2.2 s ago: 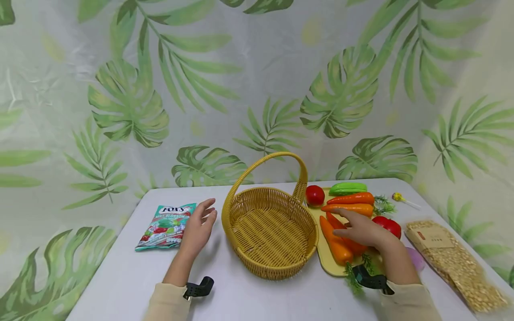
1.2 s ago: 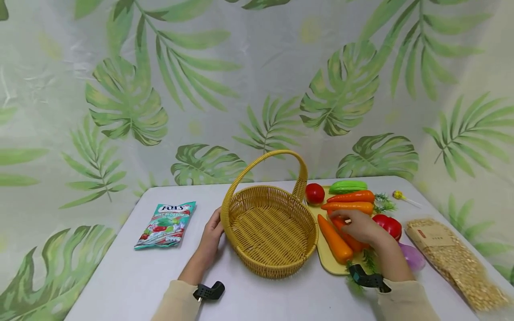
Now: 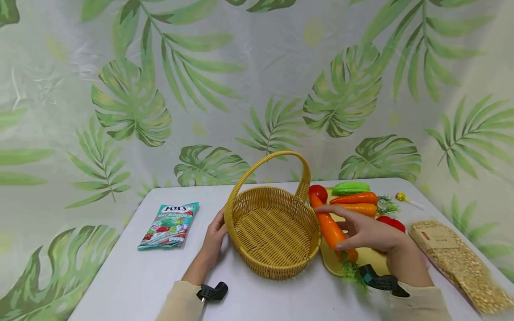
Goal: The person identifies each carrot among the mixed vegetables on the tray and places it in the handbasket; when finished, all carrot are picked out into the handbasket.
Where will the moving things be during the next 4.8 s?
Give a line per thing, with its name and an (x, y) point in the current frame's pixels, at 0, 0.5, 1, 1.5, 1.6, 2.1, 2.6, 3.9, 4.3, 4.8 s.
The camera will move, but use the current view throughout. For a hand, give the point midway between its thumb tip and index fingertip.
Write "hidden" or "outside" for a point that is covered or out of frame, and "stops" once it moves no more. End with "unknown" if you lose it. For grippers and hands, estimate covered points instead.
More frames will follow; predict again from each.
orange carrot with green leaves: (331, 229) (297, 220) (270, 217) (253, 230) (252, 233) (249, 239) (253, 238) (260, 233) stops
orange carrot with green leaves: (341, 251) (341, 251) (341, 251) (341, 251) (341, 251) (341, 251) (341, 251) (341, 251) (338, 242) (337, 242)
right hand: (328, 225) (300, 225) (270, 225) (256, 238) (256, 241) (255, 248) (257, 244) (327, 216) (329, 228) (330, 236)

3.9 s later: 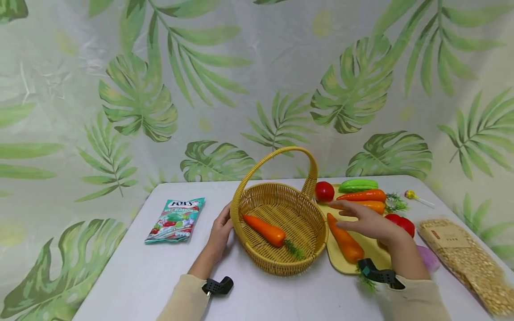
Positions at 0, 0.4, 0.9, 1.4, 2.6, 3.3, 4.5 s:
orange carrot with green leaves: (345, 240) (345, 240) (344, 240) (344, 239) (338, 215) (306, 222) (275, 219)
right hand: (334, 214) (336, 225) (337, 233) (337, 233) (337, 213) (313, 224) (281, 220)

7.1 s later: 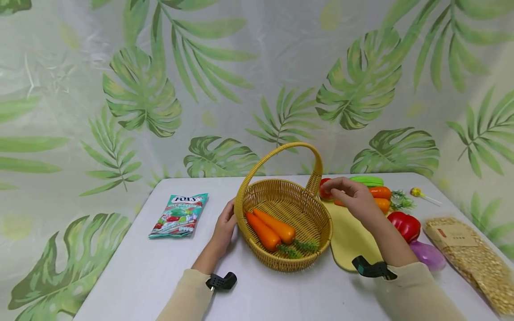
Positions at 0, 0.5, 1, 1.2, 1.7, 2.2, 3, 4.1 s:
right hand: (330, 188) (354, 179) (366, 186) (369, 189) (372, 197) (375, 201) (375, 203) (382, 198)

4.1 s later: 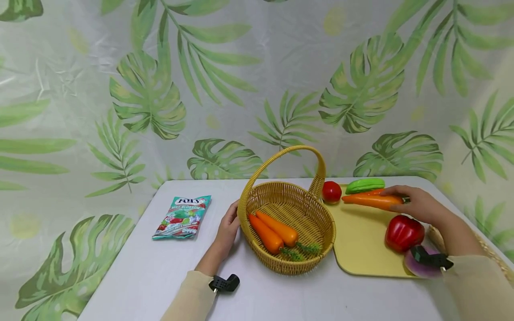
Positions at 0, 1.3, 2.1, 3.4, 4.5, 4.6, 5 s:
orange carrot with green leaves: (375, 202) (339, 212) (304, 206) (282, 211) (277, 222) stops
right hand: (385, 201) (351, 211) (317, 208) (293, 210) (287, 221) (288, 220) (289, 215)

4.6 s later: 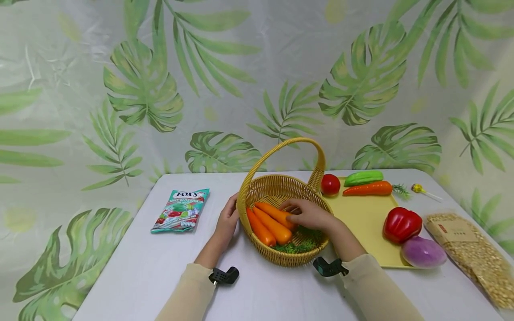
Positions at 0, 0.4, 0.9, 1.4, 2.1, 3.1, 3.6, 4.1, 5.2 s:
dark orange carrot with green leaves: (370, 189) (370, 189) (370, 189) (370, 189) (370, 189) (370, 189) (368, 190) (366, 198) (358, 195)
right hand: (287, 213) (288, 208) (297, 197) (312, 190) (347, 173) (368, 174) (373, 182) (370, 191) (362, 194)

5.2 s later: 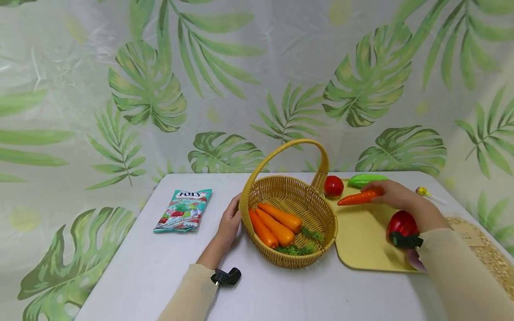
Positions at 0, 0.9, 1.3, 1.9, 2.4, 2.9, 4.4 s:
dark orange carrot with green leaves: (361, 197) (341, 197) (324, 198) (301, 194) (289, 198) (285, 206) (287, 207)
right hand: (366, 196) (348, 196) (333, 197) (311, 195) (298, 198) (292, 204) (316, 186)

